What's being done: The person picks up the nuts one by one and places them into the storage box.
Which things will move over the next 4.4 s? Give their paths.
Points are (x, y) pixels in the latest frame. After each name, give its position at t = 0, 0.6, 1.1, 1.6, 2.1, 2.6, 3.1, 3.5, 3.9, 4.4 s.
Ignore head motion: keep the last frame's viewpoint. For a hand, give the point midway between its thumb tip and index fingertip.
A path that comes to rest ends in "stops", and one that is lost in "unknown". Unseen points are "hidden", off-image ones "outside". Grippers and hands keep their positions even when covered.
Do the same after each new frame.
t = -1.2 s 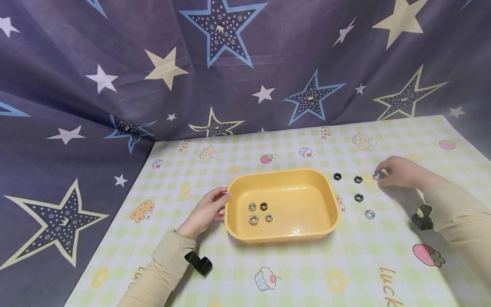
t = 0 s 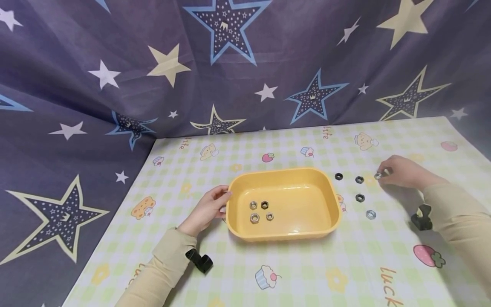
silver hex nut: (377, 176) (379, 174) (381, 171) (382, 169) (383, 168) (379, 167) (374, 166) (371, 164) (363, 162) (356, 161)
right hand: (371, 178) (371, 176) (373, 172) (374, 170) (374, 170) (370, 169) (365, 166) (363, 164) (356, 163) (348, 160)

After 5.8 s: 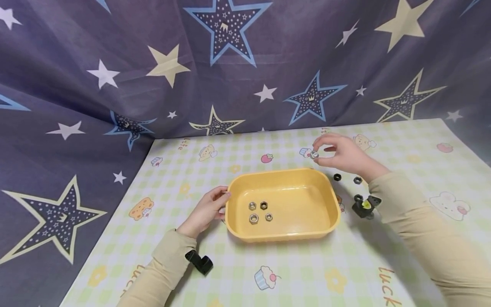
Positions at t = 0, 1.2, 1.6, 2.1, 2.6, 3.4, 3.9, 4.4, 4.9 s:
silver hex nut: (314, 154) (278, 163) (262, 170) (265, 190) (268, 201) (273, 204) stops
right hand: (308, 156) (272, 164) (257, 173) (260, 193) (265, 202) (271, 202) (273, 203) (272, 204) (267, 202)

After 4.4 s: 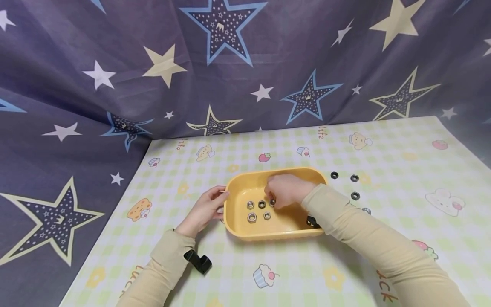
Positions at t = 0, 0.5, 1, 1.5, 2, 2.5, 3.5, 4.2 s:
right hand: (270, 203) (265, 201) (262, 195) (274, 188) (301, 175) (327, 179) (348, 176) (347, 179)

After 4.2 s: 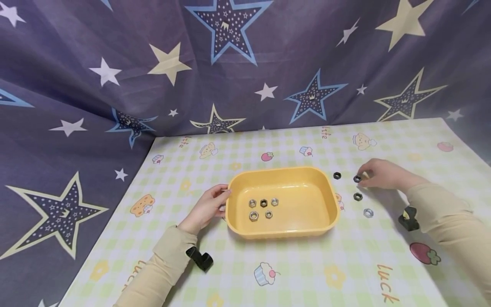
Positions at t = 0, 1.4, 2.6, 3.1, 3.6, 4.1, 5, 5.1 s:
black hex nut: (357, 179) (356, 179) (358, 174) (359, 171) (360, 169) (360, 165) (350, 161) (348, 159)
right hand: (350, 180) (349, 181) (350, 175) (351, 173) (352, 170) (353, 167) (343, 162) (342, 161)

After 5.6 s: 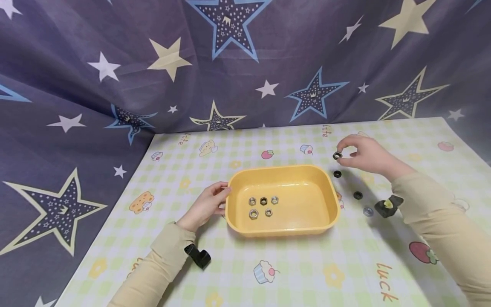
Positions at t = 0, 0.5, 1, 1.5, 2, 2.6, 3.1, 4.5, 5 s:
black hex nut: (337, 155) (317, 149) (289, 151) (277, 171) (273, 191) (276, 202) (279, 207) stops
right hand: (330, 156) (311, 150) (283, 153) (271, 173) (268, 192) (271, 202) (275, 207) (272, 206) (267, 194)

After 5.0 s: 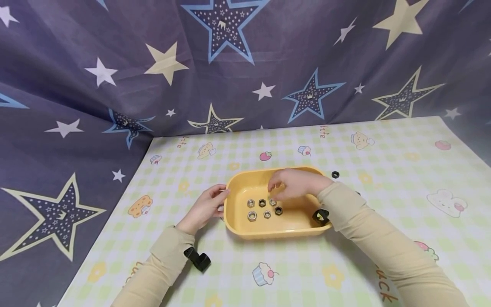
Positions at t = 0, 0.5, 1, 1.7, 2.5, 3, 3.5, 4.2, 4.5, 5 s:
right hand: (265, 195) (270, 186) (291, 174) (317, 180) (346, 194) (356, 204) (358, 212) stops

